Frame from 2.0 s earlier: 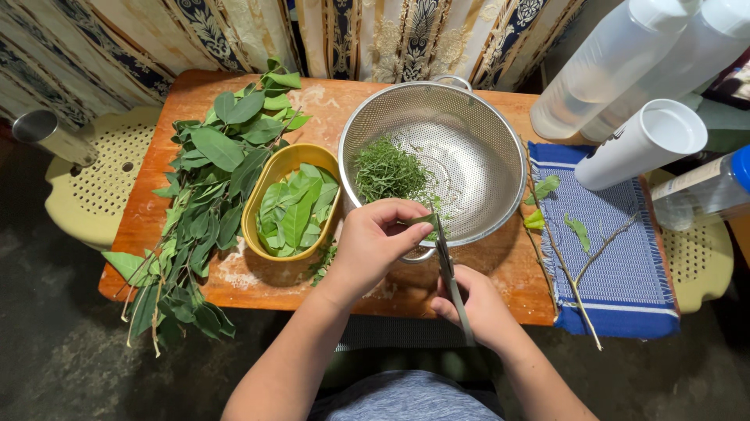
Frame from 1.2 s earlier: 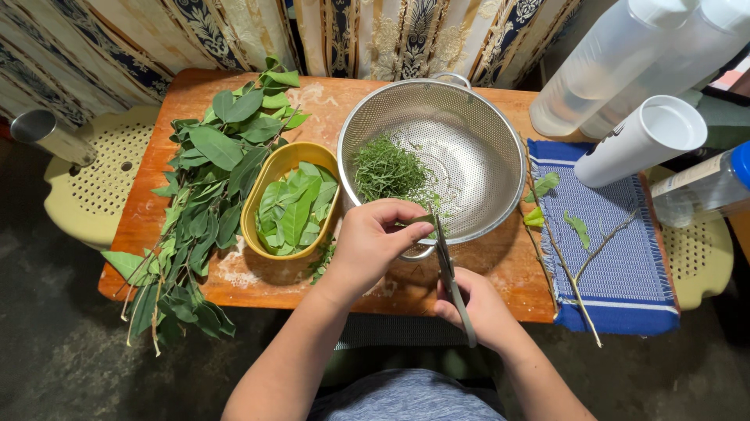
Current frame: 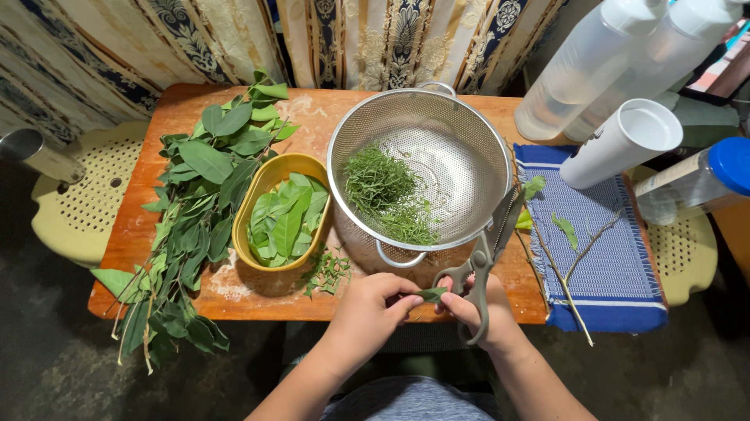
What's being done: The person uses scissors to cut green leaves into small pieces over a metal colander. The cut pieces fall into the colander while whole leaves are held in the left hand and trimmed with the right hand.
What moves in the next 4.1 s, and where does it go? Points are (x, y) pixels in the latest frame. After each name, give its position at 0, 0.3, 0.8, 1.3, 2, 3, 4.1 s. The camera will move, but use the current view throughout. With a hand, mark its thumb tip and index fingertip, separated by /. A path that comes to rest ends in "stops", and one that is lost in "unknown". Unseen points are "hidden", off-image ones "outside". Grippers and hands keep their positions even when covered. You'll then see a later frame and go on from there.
gray-handled scissors: (482, 262) (472, 259) (447, 278) (444, 272) stops
folded dark green leaf: (431, 294) (424, 272) (417, 225) (414, 218) stops
left hand: (420, 301)/(416, 293) (407, 281)/(400, 275) (404, 235)/(401, 239) (406, 227)/(405, 229) (407, 225)/(410, 220) stops
right hand: (445, 298)/(443, 296) (440, 301)/(438, 291) (446, 318)/(431, 300) (441, 309)/(438, 301) (433, 297)/(448, 303) (436, 307)/(441, 299) (436, 307)/(448, 296)

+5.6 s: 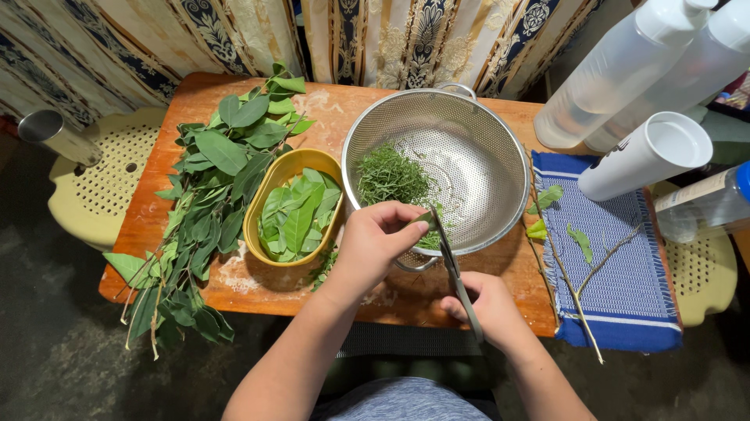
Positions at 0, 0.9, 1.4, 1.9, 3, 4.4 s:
gray-handled scissors: (455, 272) (453, 277) (458, 260) (482, 267) (495, 265) (455, 270)
folded dark green leaf: (427, 219) (426, 221) (419, 218) (385, 292) (444, 285) (432, 218)
left hand: (424, 227)/(424, 220) (423, 230)/(425, 220) (418, 225)/(421, 219) (393, 296)/(393, 285) (428, 291)/(432, 284) (424, 223)/(428, 217)
right hand: (437, 304)/(457, 302) (434, 306)/(460, 297) (477, 286)/(461, 313) (461, 308)/(460, 297) (458, 297)/(455, 293) (441, 303)/(458, 308)

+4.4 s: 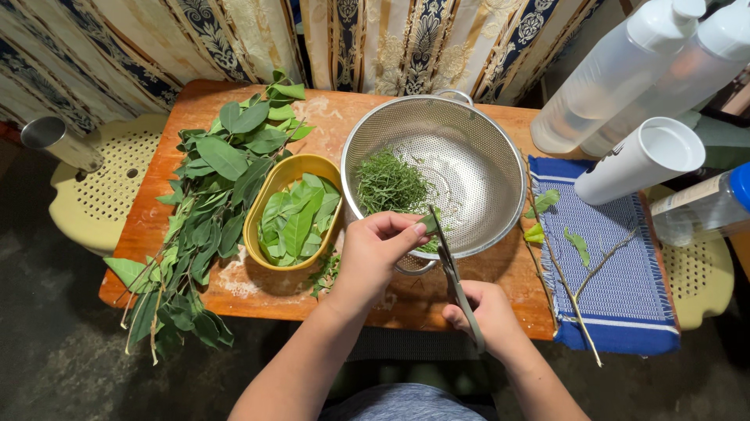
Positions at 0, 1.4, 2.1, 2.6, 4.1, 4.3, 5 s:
gray-handled scissors: (452, 275) (450, 274) (449, 276) (454, 283) (443, 292) (447, 285) (448, 274)
folded dark green leaf: (428, 223) (425, 221) (422, 222) (421, 224) (412, 229) (421, 227) (422, 222)
left hand: (420, 228)/(425, 222) (421, 229)/(425, 221) (421, 231)/(424, 222) (418, 228)/(421, 222) (398, 238)/(403, 234) (410, 234)/(416, 227) (411, 230)/(414, 229)
right hand: (438, 308)/(456, 313) (435, 306)/(454, 312) (434, 308)/(452, 313) (447, 320)/(451, 315) (436, 333)/(431, 307) (431, 322)/(439, 306) (435, 308)/(449, 310)

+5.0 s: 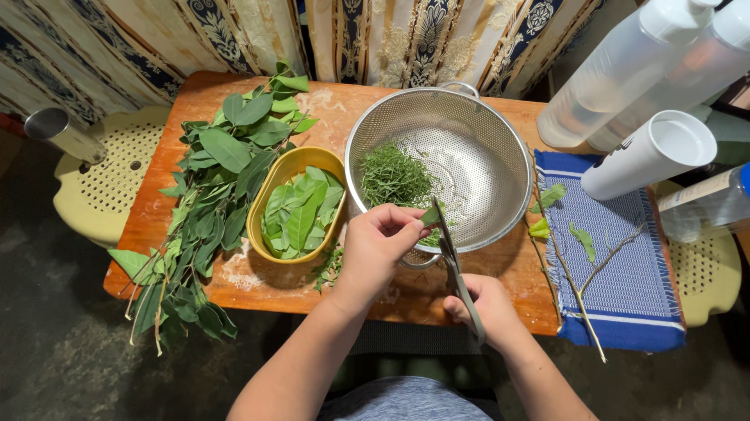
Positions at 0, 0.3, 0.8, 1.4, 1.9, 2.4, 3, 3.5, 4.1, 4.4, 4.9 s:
left hand: (420, 224)/(422, 223) (419, 222)/(422, 220) (420, 223)/(425, 217) (423, 225)/(427, 216) (424, 226)/(427, 220) (423, 226)/(426, 219) (423, 227)/(426, 218) (423, 228)/(425, 219) (423, 228)/(424, 223) (422, 227)/(422, 224) (368, 239)/(366, 232)
right hand: (442, 302)/(455, 305) (440, 300)/(457, 305) (442, 310)/(451, 302) (439, 299)/(455, 306) (439, 308)/(451, 297) (436, 298)/(455, 304) (434, 306)/(454, 304) (434, 302)/(453, 306) (435, 303)/(457, 311) (437, 309)/(460, 309) (486, 279)/(457, 320)

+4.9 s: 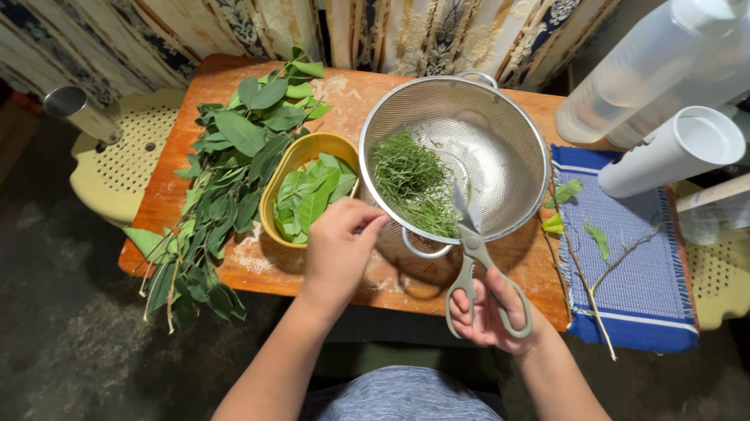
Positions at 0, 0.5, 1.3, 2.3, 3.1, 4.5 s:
gray-handled scissors: (476, 255) (517, 253) (543, 259) (459, 276) (458, 271) (484, 270)
left hand: (383, 222)/(380, 215) (408, 289)/(404, 274) (443, 286)/(433, 280) (356, 216)/(352, 211) (329, 175)/(327, 177) (423, 228)/(420, 233)
right hand: (500, 268)/(467, 308) (517, 279)/(493, 300) (536, 285)/(511, 299) (451, 321)/(437, 293) (442, 309)/(435, 298) (473, 311)/(453, 291)

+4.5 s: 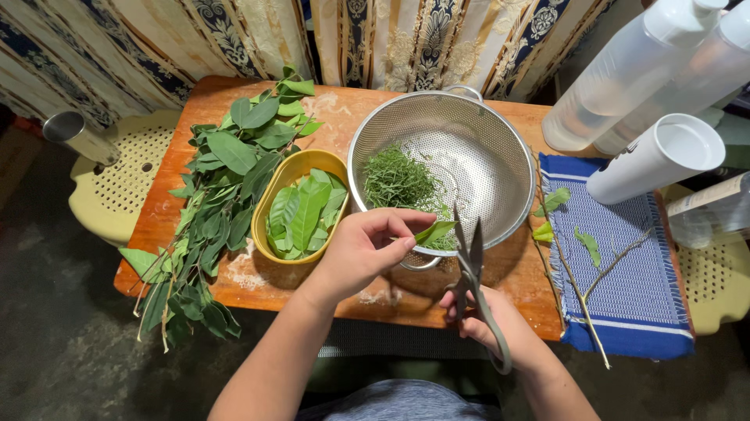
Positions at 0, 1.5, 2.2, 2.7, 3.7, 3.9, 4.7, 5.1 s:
gray-handled scissors: (473, 283) (462, 274) stops
folded light green leaf: (434, 232) (422, 218) (427, 219) (430, 218) (430, 218) (431, 218) (436, 220) (434, 223)
left hand: (410, 244)/(407, 249) (404, 224)/(399, 225) (412, 223)/(407, 224) (413, 225)/(408, 226) (413, 223)/(412, 225) (415, 225)/(417, 223) (420, 228)/(425, 224) (417, 229)/(417, 231)
right hand: (463, 324)/(445, 304) (457, 310)/(463, 308) (450, 303)/(468, 311) (453, 308)/(462, 301) (452, 303)/(466, 308) (449, 305)/(466, 309) (454, 310)/(463, 299) (452, 307)/(467, 304)

